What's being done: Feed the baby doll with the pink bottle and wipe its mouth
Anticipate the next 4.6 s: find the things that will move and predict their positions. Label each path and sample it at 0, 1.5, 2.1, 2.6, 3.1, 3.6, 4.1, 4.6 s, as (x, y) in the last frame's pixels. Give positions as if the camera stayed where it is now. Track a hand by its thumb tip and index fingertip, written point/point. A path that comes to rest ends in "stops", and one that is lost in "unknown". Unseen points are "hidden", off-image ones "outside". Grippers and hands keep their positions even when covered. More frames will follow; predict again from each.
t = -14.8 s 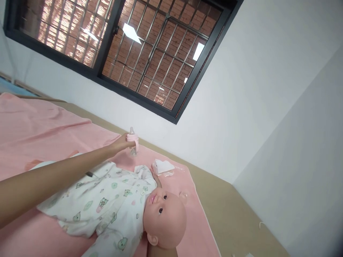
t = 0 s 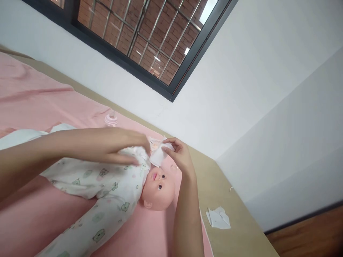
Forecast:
white tissue: (160, 154) (152, 166) (148, 170) (147, 169) (147, 171) (148, 174) stops
left hand: (140, 157)/(150, 145) (139, 163)/(157, 171) (142, 166)/(153, 174) (142, 169)/(151, 177) (144, 170)/(150, 180) (147, 172)/(150, 184) (139, 167)/(155, 175) (137, 170)/(154, 178)
right hand: (162, 147)/(163, 143) (159, 152)/(159, 153) (160, 152)/(158, 153) (158, 158)/(158, 154) (157, 159)/(159, 154) (158, 158)/(158, 154) (159, 155)/(158, 154) (159, 155)/(158, 155)

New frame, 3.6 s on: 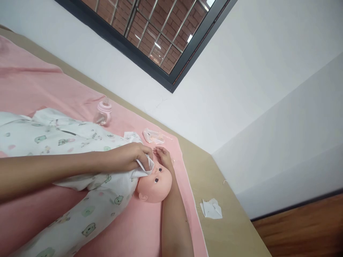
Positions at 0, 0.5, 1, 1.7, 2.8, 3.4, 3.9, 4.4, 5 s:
white tissue: (145, 166) (146, 164) (146, 165) (146, 166) (146, 158) (145, 160) (146, 164) (149, 161) (149, 164)
left hand: (143, 165)/(146, 176) (135, 159)/(152, 167) (132, 161)/(151, 170) (138, 163)/(148, 175) (136, 154)/(144, 166) (141, 160)/(141, 168) (137, 162)/(142, 175) (141, 159)/(153, 167) (138, 161)/(156, 168)

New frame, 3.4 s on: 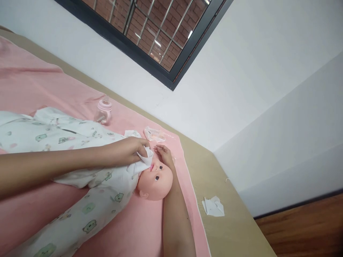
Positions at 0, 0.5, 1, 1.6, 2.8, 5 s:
white tissue: (145, 158) (146, 161) (149, 159) (149, 162) (144, 152) (159, 126)
left hand: (141, 157)/(141, 166) (137, 160)/(142, 172) (141, 157)/(153, 164) (138, 159)/(157, 165) (139, 154)/(146, 163) unknown
right hand: (157, 146)/(157, 145) (156, 147)/(156, 145) (157, 147)/(157, 145) (157, 145)/(157, 145) (159, 144)/(159, 143) (164, 130)/(166, 124)

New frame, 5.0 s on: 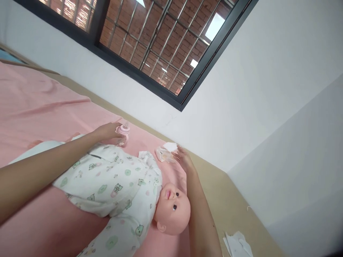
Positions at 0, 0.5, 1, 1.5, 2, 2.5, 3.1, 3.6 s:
pink baby bottle: hidden (123, 133) (123, 134) (123, 134) (123, 134) (124, 135) (140, 131) (157, 157)
white tissue: (170, 147) (167, 151) (172, 146) (168, 152) (167, 154) (167, 154) (167, 154) hidden
clear bottle cap: hidden hidden hidden hidden hidden (186, 183) (195, 160) (179, 151)
right hand: (176, 151)/(177, 145) (176, 154)/(176, 151) (177, 143)/(178, 141) (175, 152)/(175, 148) (182, 157)/(181, 153) (185, 182)/(195, 175) (189, 160)/(200, 153) (172, 158)/(188, 136)

